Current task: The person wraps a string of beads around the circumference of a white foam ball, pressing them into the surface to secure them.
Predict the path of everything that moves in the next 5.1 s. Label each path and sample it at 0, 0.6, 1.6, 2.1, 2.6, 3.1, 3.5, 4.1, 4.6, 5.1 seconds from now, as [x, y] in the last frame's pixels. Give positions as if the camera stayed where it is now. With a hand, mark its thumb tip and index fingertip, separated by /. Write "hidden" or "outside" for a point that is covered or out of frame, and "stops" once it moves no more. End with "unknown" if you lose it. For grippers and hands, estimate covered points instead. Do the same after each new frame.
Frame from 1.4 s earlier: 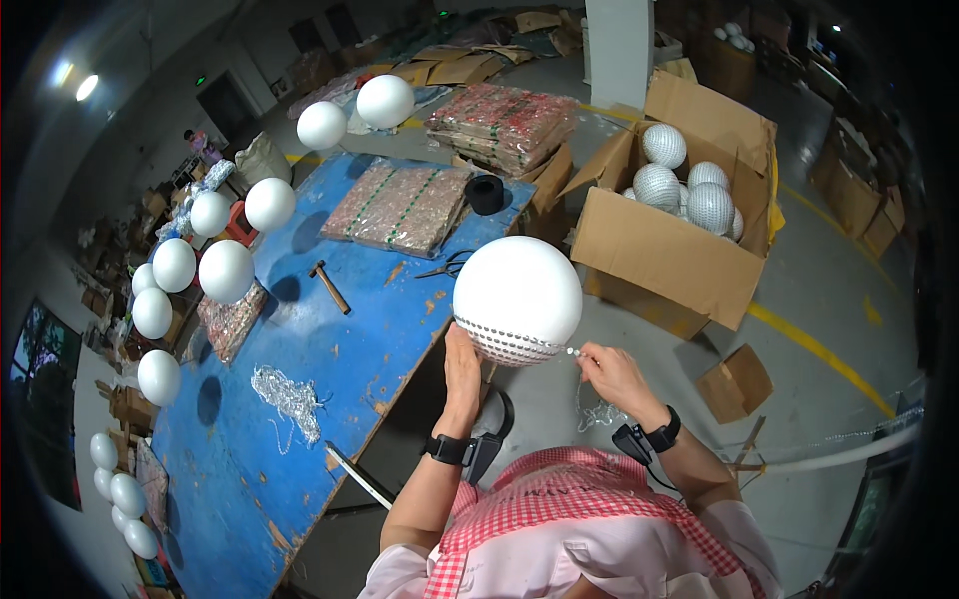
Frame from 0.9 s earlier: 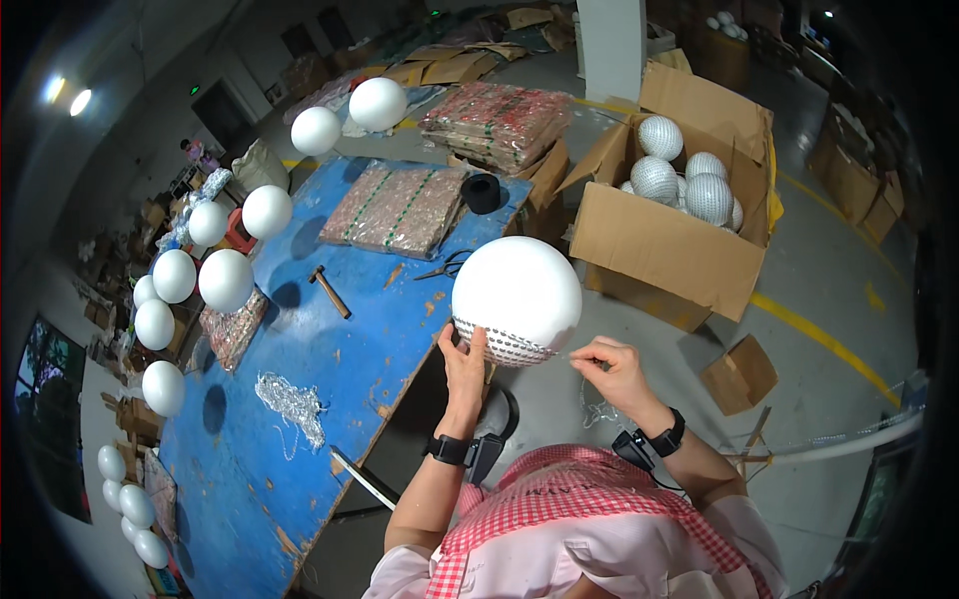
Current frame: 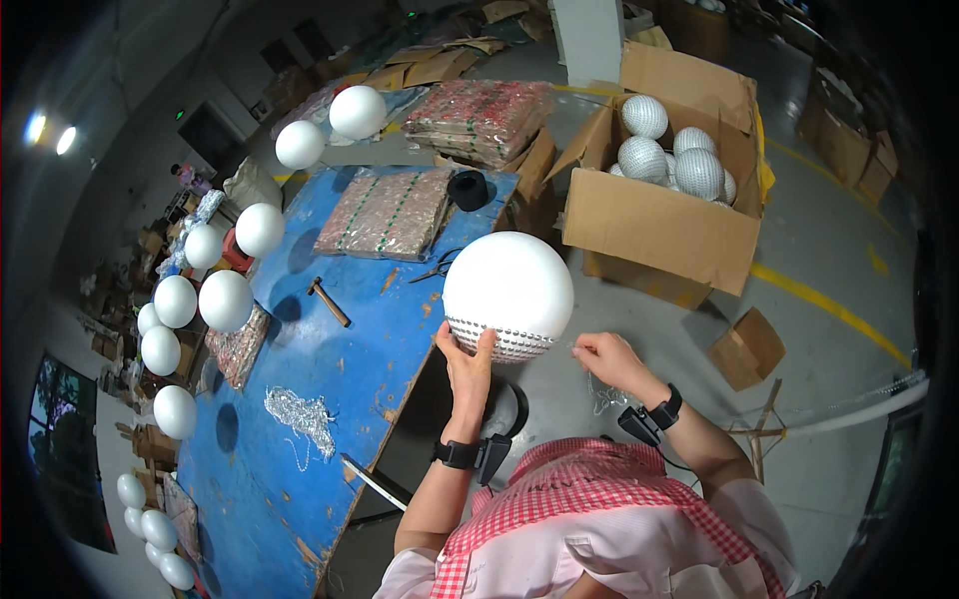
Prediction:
silver bead string: [560, 343] [556, 343] [561, 352] [562, 354] [561, 354] [555, 354] [546, 365] [548, 357] stops
left hand: [487, 332]/[448, 322] [498, 332]/[448, 313] [496, 334]/[449, 311] [487, 331]/[446, 314] [467, 325]/[456, 318] [471, 336]/[444, 326] [502, 347]/[447, 322] [476, 341]/[447, 331] [487, 348]/[442, 327] [487, 345]/[436, 327]
right hand: [578, 351]/[582, 356] [570, 350]/[567, 348] [571, 358]/[573, 362] [573, 362]/[574, 371] [574, 366]/[579, 373] [571, 368]/[578, 375] [567, 385]/[572, 390] [572, 369]/[576, 375] [572, 358]/[574, 362] [576, 369]/[578, 371]

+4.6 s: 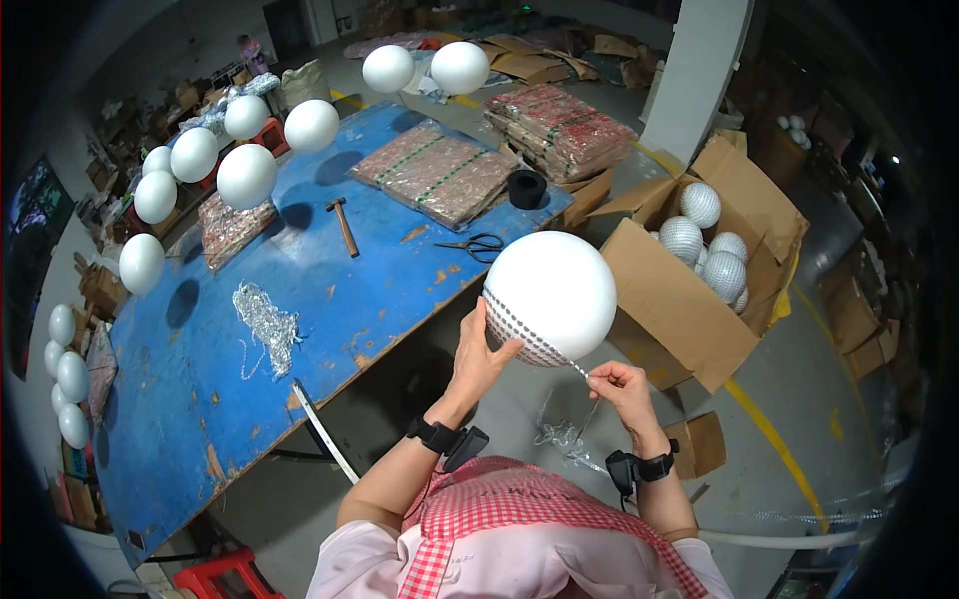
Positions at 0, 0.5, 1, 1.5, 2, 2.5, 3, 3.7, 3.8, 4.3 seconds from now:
silver bead string: [574, 365] [580, 367] [576, 362] [582, 354] [587, 353] [591, 352] [592, 354] [597, 357] [605, 360] [596, 361]
left hand: [517, 338]/[479, 300] [521, 335]/[473, 297] [505, 324]/[474, 298] [507, 319]/[468, 298] [510, 320]/[477, 298] [516, 323]/[478, 298] [512, 316]/[481, 301] [530, 332]/[476, 299] stops
right hand: [590, 379]/[590, 383] [599, 390]/[599, 392] [597, 380]/[596, 382] [604, 370]/[603, 371] [609, 369]/[609, 371] [613, 369]/[613, 373] [611, 371]/[608, 372] [615, 374]/[612, 377] [627, 375]/[624, 378] [613, 378]/[610, 380]

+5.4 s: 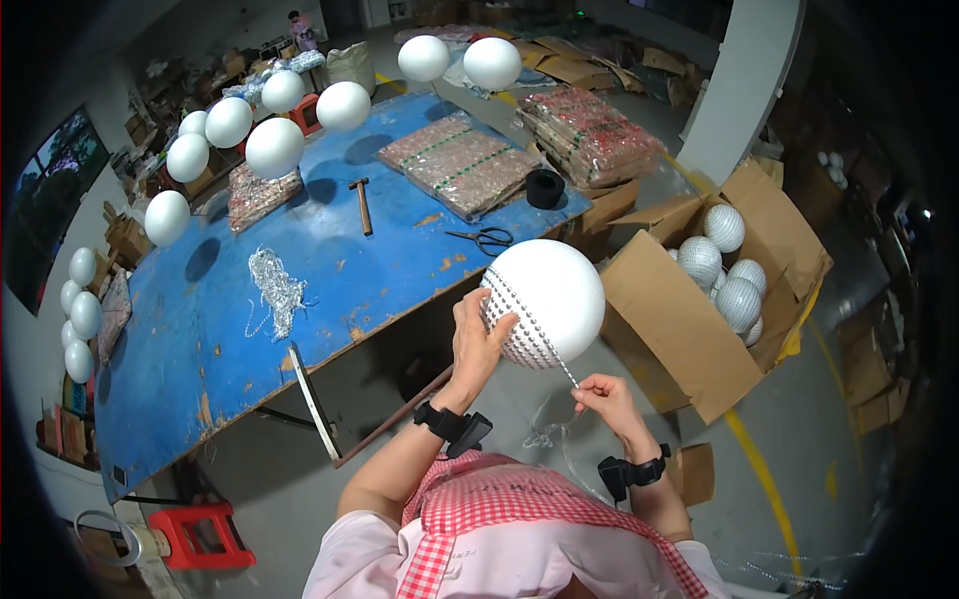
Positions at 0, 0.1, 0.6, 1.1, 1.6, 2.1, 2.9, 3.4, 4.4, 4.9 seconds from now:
silver bead string: [566, 371] [565, 370] [561, 377] [562, 376] [566, 370] [558, 369] [547, 396] [557, 416] [556, 370] [571, 366]
left hand: [515, 323]/[479, 291] [517, 327]/[482, 291] [505, 322]/[469, 288] [501, 319]/[467, 286] [506, 327]/[478, 287] [504, 327]/[465, 282] [530, 346]/[478, 292] [523, 337]/[475, 289] [529, 348]/[461, 284] [521, 337]/[470, 291]
right hand: [575, 395]/[573, 398] [574, 392]/[572, 395] [571, 399]/[571, 404] [575, 400]/[575, 407] [576, 392]/[576, 393] [568, 390]/[573, 389] [589, 407]/[585, 407] [625, 424]/[625, 423] [568, 391]/[569, 393] [589, 390]/[588, 396]

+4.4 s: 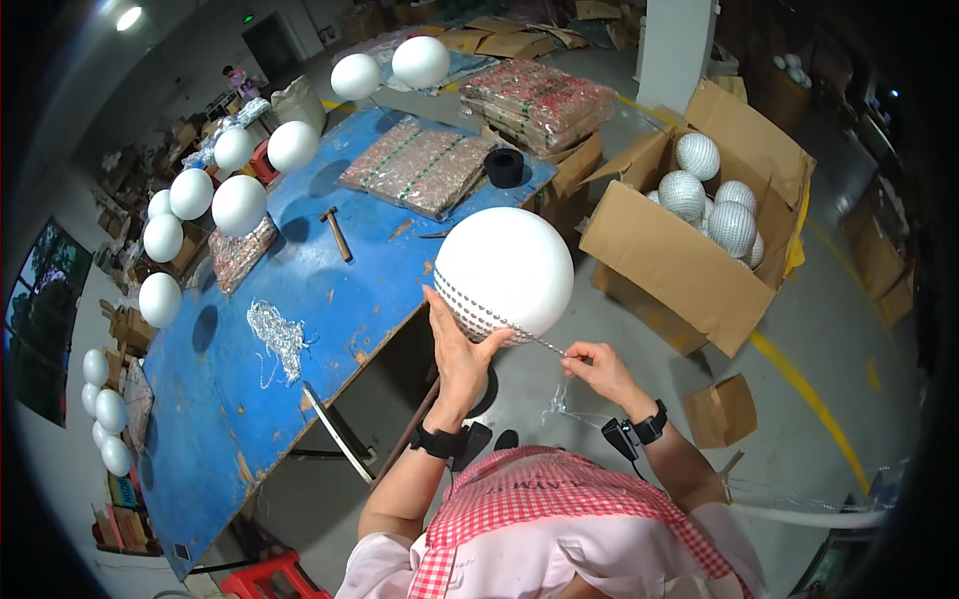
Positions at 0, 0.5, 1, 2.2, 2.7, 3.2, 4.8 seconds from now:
large white foam ball: [503, 276] [499, 275] [493, 274] [486, 272] [484, 273] [489, 272] [503, 273]
silver bead string: [547, 346] [558, 339] [548, 331] [523, 337] [540, 323] [538, 319] [574, 329]
left hand: [508, 332]/[424, 289] [497, 323]/[437, 292] [471, 307]/[426, 290] [495, 327]/[442, 279] [479, 316]/[426, 278] [463, 304]/[429, 277] [485, 317]/[441, 279]
right hand: [564, 364]/[566, 365] [582, 359]/[583, 364] [571, 345]/[571, 347] [553, 361]/[556, 365] [562, 338]/[563, 342] [553, 328]/[554, 330] [606, 345]/[604, 343]

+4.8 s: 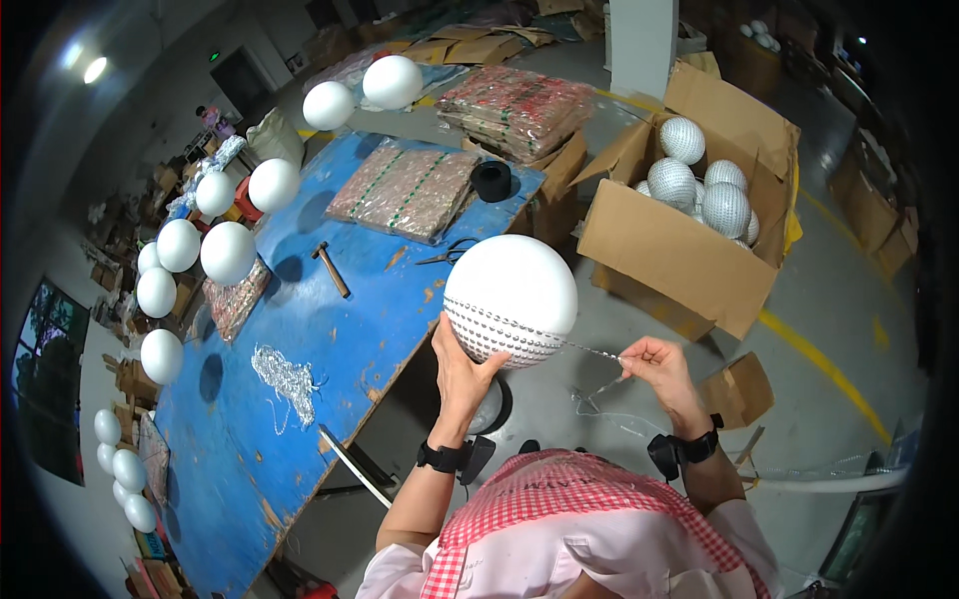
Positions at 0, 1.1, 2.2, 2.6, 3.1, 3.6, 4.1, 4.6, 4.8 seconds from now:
large white foam ball: [511, 301] [516, 302] [522, 304] [526, 305] stops
right hand: [624, 362]/[623, 361] [628, 377]/[623, 376] [616, 366]/[613, 364] [610, 369]/[608, 368] [609, 384]/[606, 382] stops

